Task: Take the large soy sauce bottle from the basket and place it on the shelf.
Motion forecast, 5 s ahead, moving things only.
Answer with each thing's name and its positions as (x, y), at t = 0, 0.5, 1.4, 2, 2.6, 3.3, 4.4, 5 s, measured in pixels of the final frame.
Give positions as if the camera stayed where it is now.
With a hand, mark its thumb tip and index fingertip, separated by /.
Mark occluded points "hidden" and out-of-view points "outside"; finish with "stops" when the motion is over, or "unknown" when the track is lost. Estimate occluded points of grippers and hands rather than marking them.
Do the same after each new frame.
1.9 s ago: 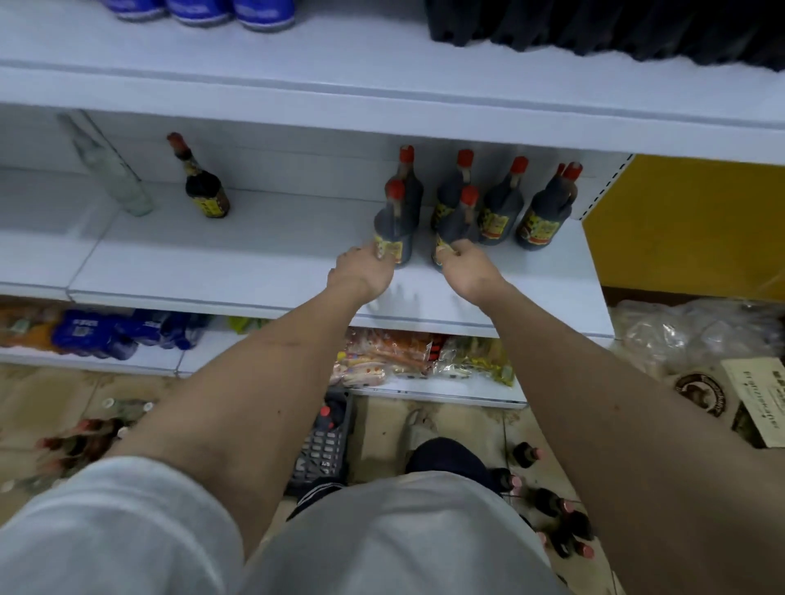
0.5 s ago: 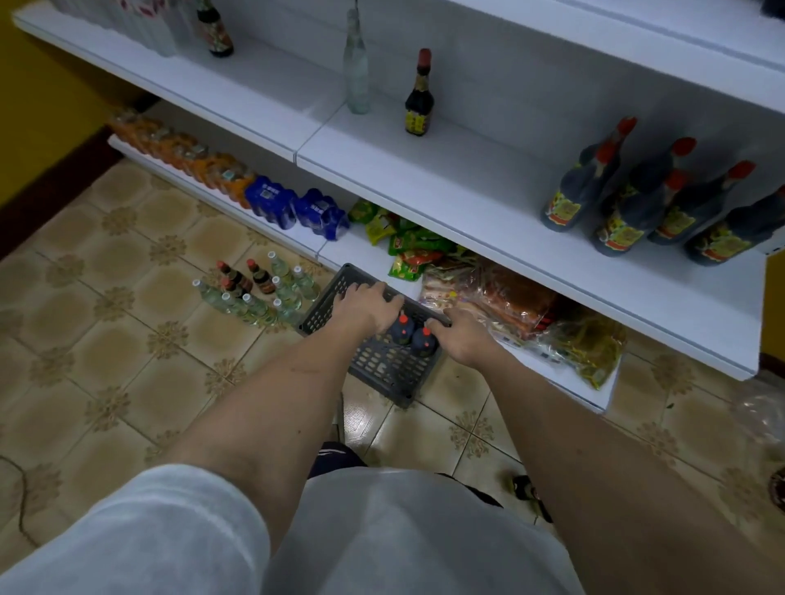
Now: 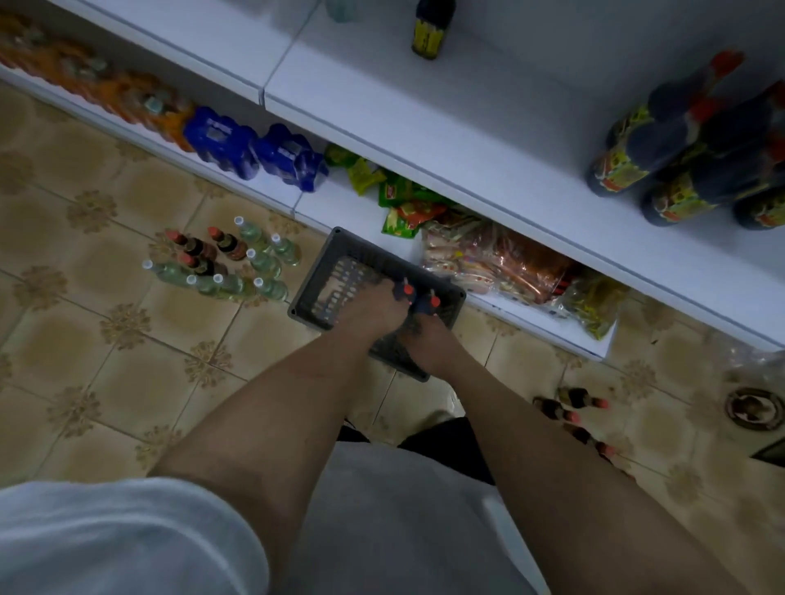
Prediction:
large soy sauce bottle with red cap: (405, 293) (405, 293) (398, 293) (371, 316) (373, 305) (413, 338) (731, 368) outside
large soy sauce bottle with red cap: (428, 305) (428, 305) (425, 307) (418, 317) (415, 299) (541, 314) outside outside
left hand: (406, 294)/(396, 300) (392, 298)/(394, 291) (391, 291)/(392, 278) (371, 310)/(370, 315) (375, 304)/(373, 310) (425, 318)/(428, 339) outside outside
right hand: (399, 331)/(404, 336) (415, 312)/(416, 319) (439, 306)/(431, 299) (417, 310)/(422, 316) (417, 292)/(416, 300) (557, 298)/(558, 316) outside outside

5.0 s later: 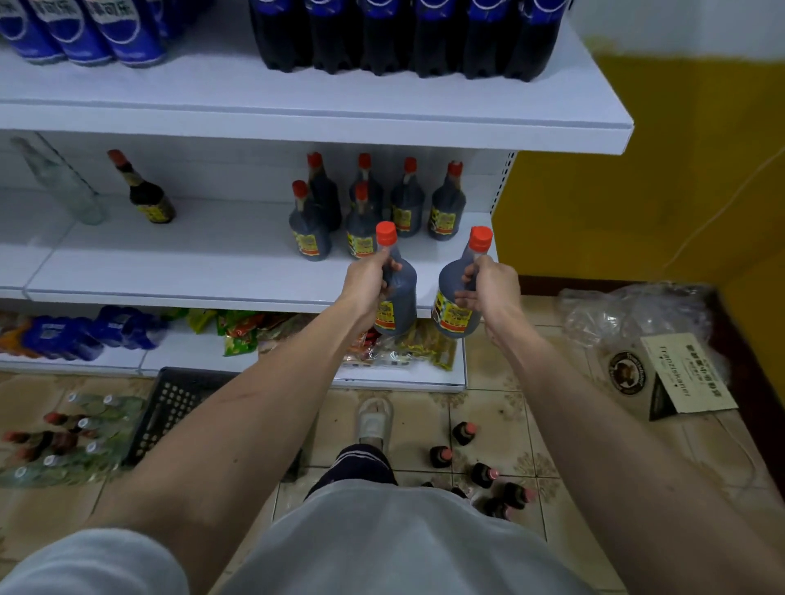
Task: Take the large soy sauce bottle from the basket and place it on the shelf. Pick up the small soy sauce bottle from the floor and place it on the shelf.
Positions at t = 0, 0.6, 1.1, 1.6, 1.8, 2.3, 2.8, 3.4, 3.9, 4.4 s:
large soy sauce bottle with red cap: (394, 288) (404, 245) (408, 235) (409, 233) (409, 231) (405, 236) stops
large soy sauce bottle with red cap: (460, 291) (446, 243) (446, 237) (448, 235) (446, 233) (448, 241) stops
left hand: (388, 249)/(396, 265) (405, 218)/(407, 226) (407, 210)/(412, 220) (411, 208)/(408, 222) (407, 216)/(405, 227) (409, 277)/(394, 275) (417, 315)/(400, 296) (434, 435)/(425, 397) (525, 477)/(506, 444) (469, 491)/(463, 474)
right hand: (478, 262)/(465, 272) (453, 220)/(446, 227) (450, 218)/(445, 221) (455, 217)/(454, 225) (457, 222)/(460, 230) (457, 263)/(462, 256) (445, 301)/(461, 288) (455, 443)/(491, 417) (530, 514)/(545, 503) (480, 521)/(487, 519)

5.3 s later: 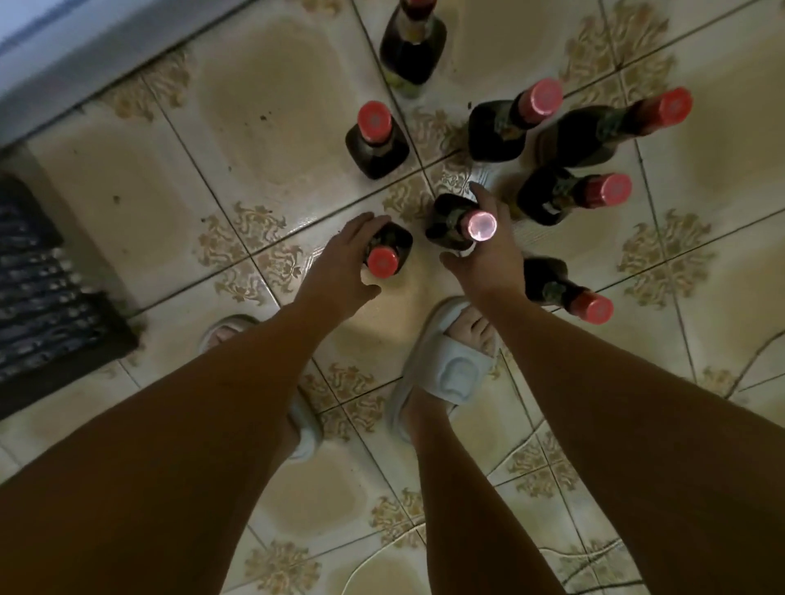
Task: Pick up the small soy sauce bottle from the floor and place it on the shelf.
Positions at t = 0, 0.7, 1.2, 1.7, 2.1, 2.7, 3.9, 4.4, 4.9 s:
left hand: (377, 298)/(382, 221) (377, 282)/(369, 221) unknown
right hand: (443, 261)/(475, 190) (442, 260)/(465, 207) unknown

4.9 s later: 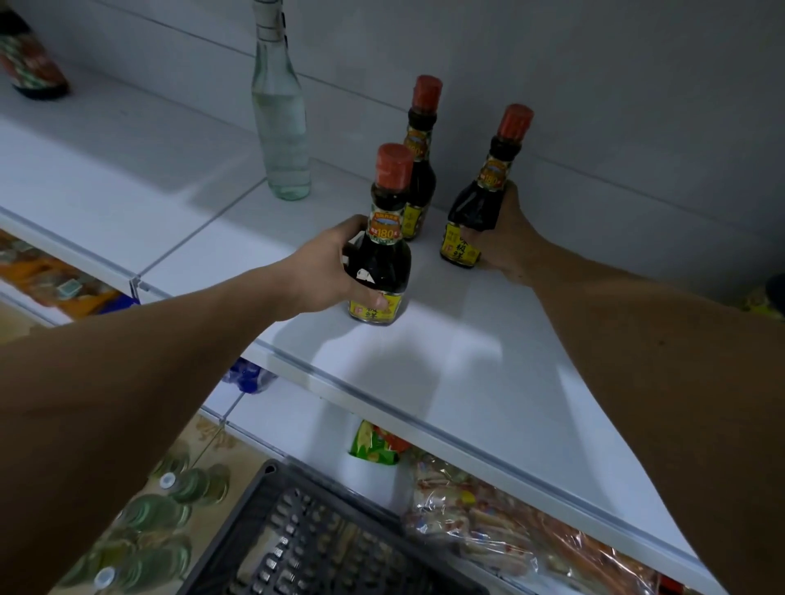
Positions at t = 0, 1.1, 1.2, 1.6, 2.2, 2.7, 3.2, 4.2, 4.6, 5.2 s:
small soy sauce bottle with yellow label: (379, 254) (554, 255) (551, 247) (552, 235) stops
left hand: (381, 304)/(386, 237) (550, 311)/(532, 257) (546, 309)/(526, 257) (494, 305)/(475, 266) (436, 477)/(396, 389) unknown
right hand: (462, 233)/(490, 184) (541, 284)/(556, 246) (538, 274)/(559, 236) (530, 269)/(581, 227) (615, 511)/(637, 433) unknown

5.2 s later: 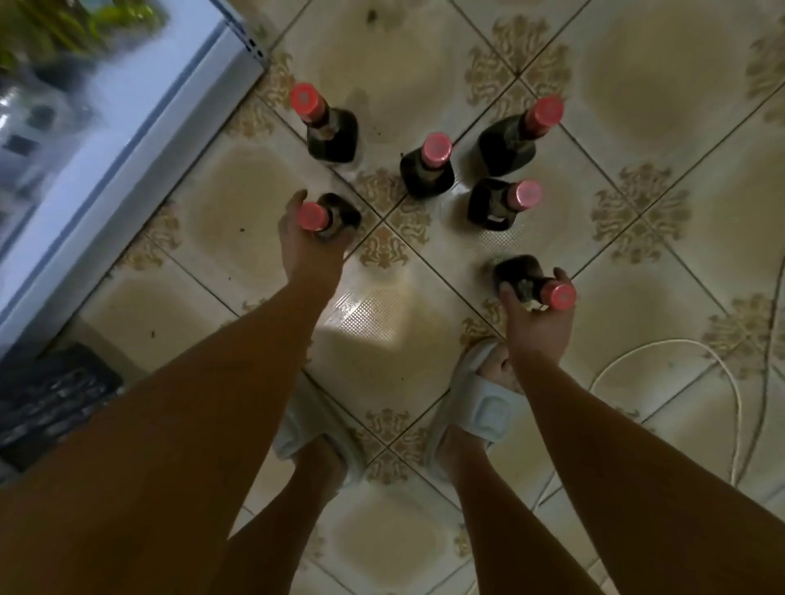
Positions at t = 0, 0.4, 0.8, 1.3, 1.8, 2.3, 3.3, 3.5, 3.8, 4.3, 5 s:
small soy sauce bottle with yellow label: (331, 216) (333, 217) (283, 274) hidden hidden hidden hidden hidden hidden hidden hidden
small soy sauce bottle with yellow label: (527, 281) (524, 282) (471, 320) hidden hidden hidden hidden hidden hidden hidden hidden
left hand: (350, 235)/(309, 200) (352, 227)/(331, 213) (316, 274)/(282, 274) unknown
right hand: (503, 285)/(548, 273) (510, 276)/(531, 269) (449, 313)/(478, 294) unknown

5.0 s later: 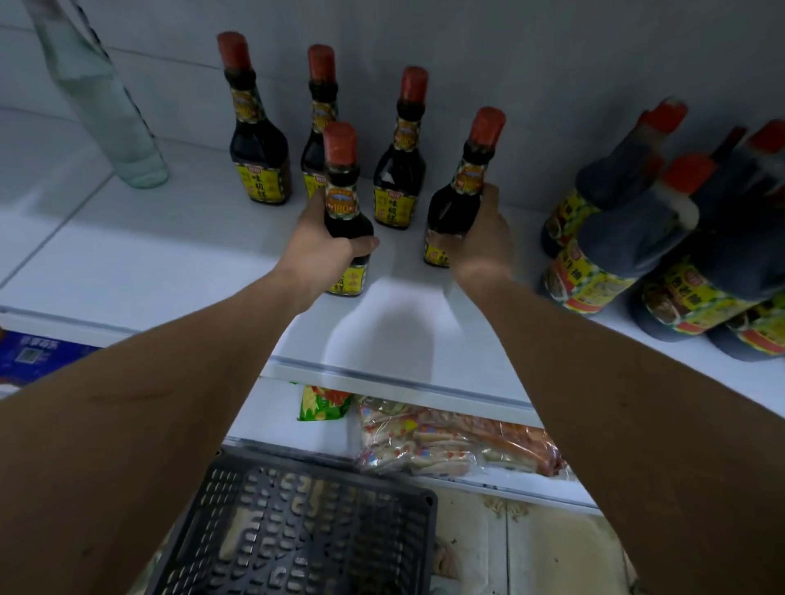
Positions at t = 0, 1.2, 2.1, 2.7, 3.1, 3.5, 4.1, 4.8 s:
small soy sauce bottle with yellow label: (346, 231) (330, 221) (236, 185) (233, 195) (233, 195) (233, 195) (233, 195) hidden
small soy sauce bottle with yellow label: (456, 206) (468, 182) (468, 182) (468, 182) (468, 182) (468, 182) (468, 182) hidden
left hand: (375, 239)/(350, 199) (324, 248)/(295, 227) (228, 216)/(193, 204) (7, 392)/(71, 323) unknown
right hand: (443, 232)/(468, 193) (318, 258)/(346, 219) (234, 228)/(271, 195) (65, 399)/(232, 333) unknown

